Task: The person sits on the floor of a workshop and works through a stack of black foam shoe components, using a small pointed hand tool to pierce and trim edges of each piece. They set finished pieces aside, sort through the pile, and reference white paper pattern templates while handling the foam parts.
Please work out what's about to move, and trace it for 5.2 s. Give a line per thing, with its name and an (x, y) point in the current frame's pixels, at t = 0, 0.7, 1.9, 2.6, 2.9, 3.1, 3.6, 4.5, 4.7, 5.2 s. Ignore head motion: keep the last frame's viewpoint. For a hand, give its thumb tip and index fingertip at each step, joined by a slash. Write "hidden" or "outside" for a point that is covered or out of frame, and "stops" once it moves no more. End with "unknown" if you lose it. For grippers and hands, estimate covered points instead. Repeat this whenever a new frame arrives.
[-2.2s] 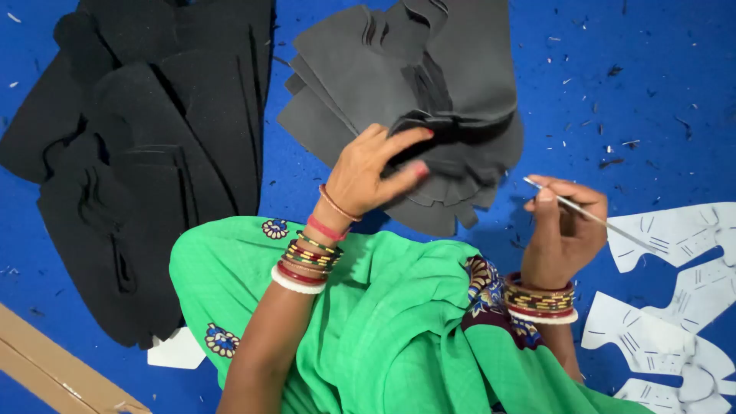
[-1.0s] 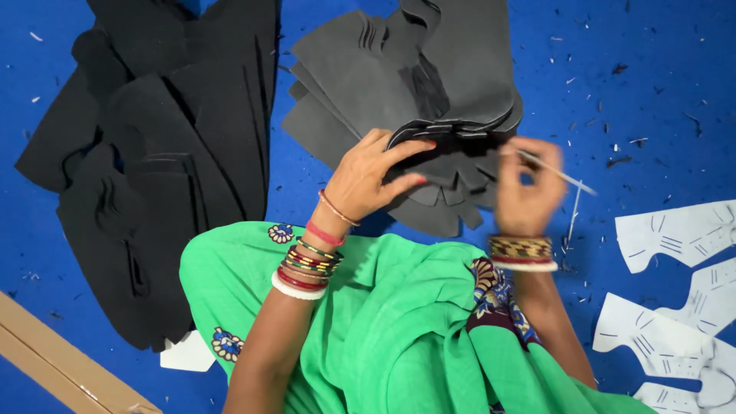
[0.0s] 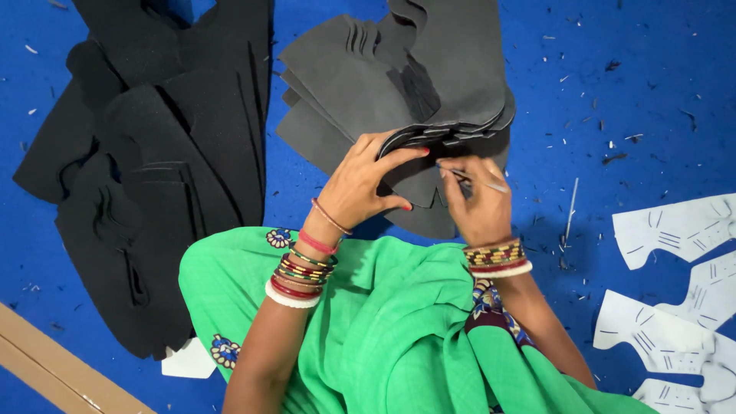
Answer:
thin pen-like marking tool: (477, 181) (484, 166) (487, 199) (497, 200) (573, 226) (556, 232) (545, 108) (417, 199) (398, 253) (408, 274)
stack of black-grey foam shoe uppers: (408, 75) (410, 66) (411, 72) (415, 84) (411, 90) (410, 79) (338, 185) (329, 244) (312, 251) (309, 244)
left hand: (406, 211)/(425, 148) (393, 154)/(408, 141) (405, 143)/(423, 134) (416, 228)/(434, 167) (394, 225)/(428, 177) (385, 162)/(407, 144) (278, 285)/outside (308, 278)/(328, 227) (279, 328)/(318, 234) (296, 318)/(307, 214)
right hand: (448, 171)/(451, 164) (461, 154)/(463, 149) (455, 194)/(453, 190) (471, 195)/(471, 190) (553, 199)/(549, 187) (546, 204)/(542, 188) (445, 219)/(528, 29) (367, 221)/(360, 165) (351, 298)/(342, 211) (364, 309)/(373, 211)

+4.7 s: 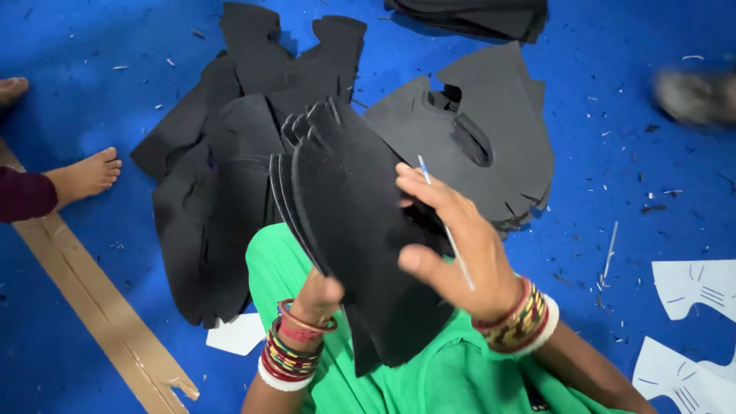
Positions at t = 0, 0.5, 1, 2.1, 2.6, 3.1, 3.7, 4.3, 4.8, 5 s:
thin pen-like marking tool: (446, 223) (451, 244) (440, 252) hidden outside outside (546, 194) outside outside outside
stack of black-grey foam shoe uppers: (368, 230) (368, 221) (368, 214) (384, 212) outside outside stops
black foam shoe upper: hidden hidden hidden hidden hidden hidden (62, 191) (633, 210) (684, 234) (688, 228)
left hand: (328, 292)/(368, 229) (349, 278)/(365, 207) (369, 267)/(375, 183) (448, 329)/(387, 216) unknown
right hand: (402, 256)/(407, 184) (409, 274)/(431, 186) (403, 320)/(419, 216) (457, 250)/(456, 215) outside (453, 15)/outside (521, 184)/(518, 160) outside outside outside

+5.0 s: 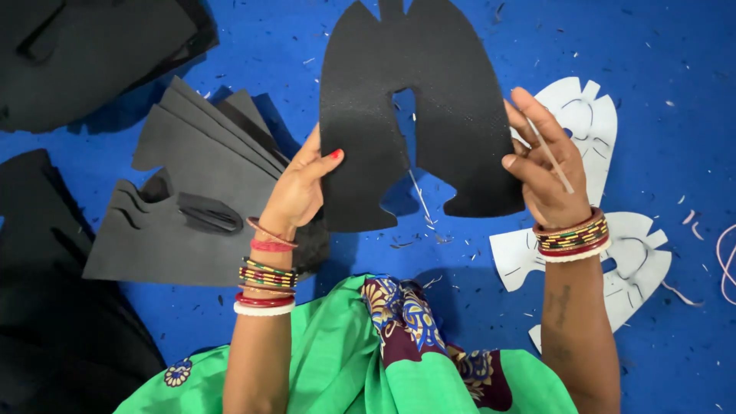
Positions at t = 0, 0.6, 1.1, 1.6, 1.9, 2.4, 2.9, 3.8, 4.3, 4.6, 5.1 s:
thin pen-like marking tool: (547, 153) (554, 168) (566, 167) (534, 207) (529, 199) (499, 149) (492, 148) (482, 148) (464, 159) (458, 164) (453, 148)
black foam shoe upper: (412, 106) (381, 103) (386, 94) (384, 93) (383, 95) (376, 127) (372, 134) (416, 173) (416, 173) hidden hidden
white paper pattern template: (577, 132) (577, 132) (577, 132) (577, 132) (577, 132) (577, 132) (531, 157) (399, 127) (400, 126) (396, 126) (370, 128)
left hand: (339, 155)/(341, 109) (312, 165)/(309, 118) (321, 161)/(311, 113) (331, 164)/(320, 122) (333, 167)/(321, 126) (329, 155)/(302, 115) (328, 166)/(314, 120) (356, 140)/(352, 121) (343, 161)/(342, 135) (350, 162)/(345, 135) (407, 163)/(394, 130)
right hand: (508, 162)/(517, 95) (495, 161)/(515, 96) (506, 157)/(546, 94) (490, 166)/(528, 119) (485, 165)/(522, 119) (487, 131)/(498, 113) (559, 189)/(597, 188) (456, 135)/(463, 118) (443, 152)/(449, 134) (441, 157)/(447, 140) (448, 145)/(452, 125)

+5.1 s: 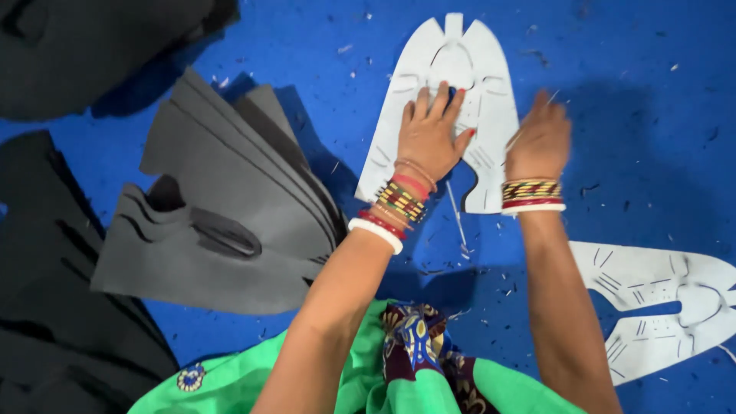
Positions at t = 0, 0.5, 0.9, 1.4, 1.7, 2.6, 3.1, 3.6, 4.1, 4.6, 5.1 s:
thin pen-like marking tool: (531, 121) (486, 87) (449, 59) (431, 60) (451, 50) (458, 48) (450, 52) (459, 39) (506, 41) (518, 77) (531, 66)
white paper pattern template: (449, 109) (429, 124) (421, 117) (425, 115) (425, 116) (431, 118) (434, 117) (434, 113) (444, 117) (451, 116) (453, 119)
left hand: (469, 133)/(462, 89) (472, 150)/(458, 106) (469, 147)/(458, 108) (468, 146)/(457, 108) (465, 148)/(458, 102) (467, 149)/(458, 100) (465, 150)/(457, 100) (466, 149)/(458, 99) (468, 151)/(460, 98) (471, 149)/(463, 96) (474, 149)/(463, 98)
right hand: (525, 116)/(537, 91) (436, 60)/(430, 52) (437, 76)/(437, 73) (430, 76)/(432, 74) (440, 66)/(439, 66) (441, 63)/(442, 61) (437, 65)/(437, 61) (448, 49)/(446, 49) (480, 50)/(483, 49) (486, 84)/(485, 85) (512, 67)/(511, 73)

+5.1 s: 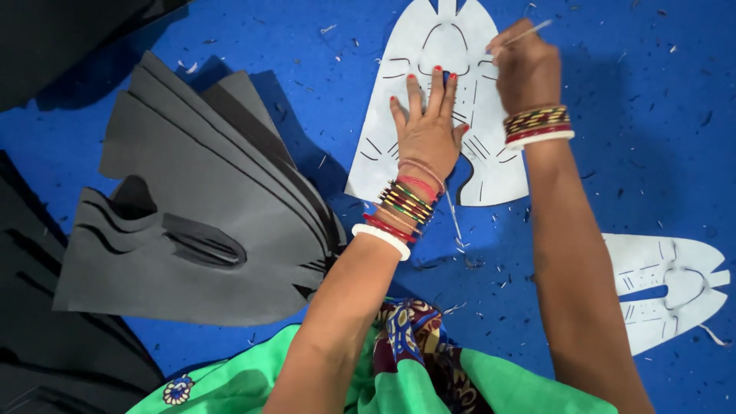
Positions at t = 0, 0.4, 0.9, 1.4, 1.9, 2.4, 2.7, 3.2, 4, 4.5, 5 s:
thin pen-like marking tool: (519, 37) (510, 45) (440, 33) (416, 28) hidden hidden hidden hidden outside (620, 24) (597, 96)
black foam shoe upper: hidden hidden hidden hidden hidden (493, 120) (572, 162) outside outside outside outside
white paper pattern template: (439, 98) (439, 96) (434, 92) (435, 84) (433, 97) (561, 83) (678, 168) (677, 151) stops
black foam shoe upper: hidden hidden hidden hidden outside outside outside outside outside outside (516, 97)
left hand: (461, 128)/(449, 74) (465, 126)/(452, 72) (460, 123)/(447, 76) (452, 126)/(451, 77) (448, 116)/(431, 63) (449, 79)/(429, 58) (494, 163)/(531, 168) (375, 11)/outside outside outside outside
right hand: (498, 39)/(498, 45) (491, 50)/(494, 52) (422, 50)/(425, 46) (399, 42)/(399, 38) (503, 76)/(508, 72) (630, 139)/(642, 139) (724, 215)/outside (704, 108)/(720, 94) outside (602, 12)/outside (543, 105)/(612, 67)

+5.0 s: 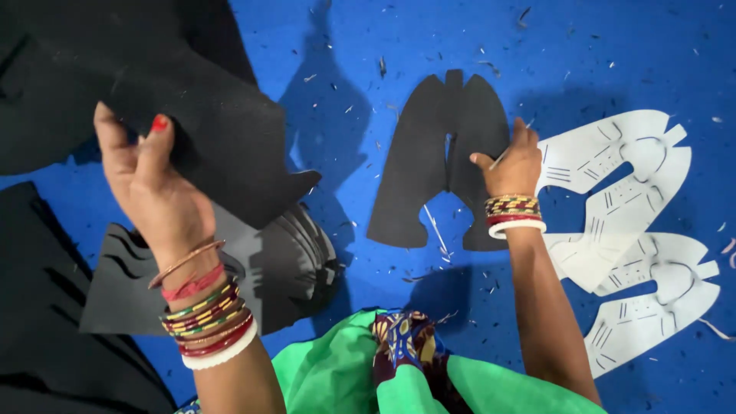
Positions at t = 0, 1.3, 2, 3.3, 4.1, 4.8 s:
thin pen-like marking tool: (511, 145) (578, 255) (450, 301) (564, 287) (553, 321) (541, 294)
black foam shoe upper: (173, 109) (447, 294) (309, 310) (426, 307) (419, 320) (420, 324)
black foam shoe upper: (446, 155) (288, 164) stops
left hand: (159, 123)/(107, 80) (363, 337)/(356, 316) (256, 339)/(279, 301) (360, 388)/(360, 398) (331, 350)/(293, 301) (310, 329)/(295, 269)
right hand: (471, 158)/(514, 122) (525, 248)/(534, 237) (413, 322)/(399, 257) (532, 259)/(553, 271) (511, 310)/(538, 296) (494, 278)/(522, 267)

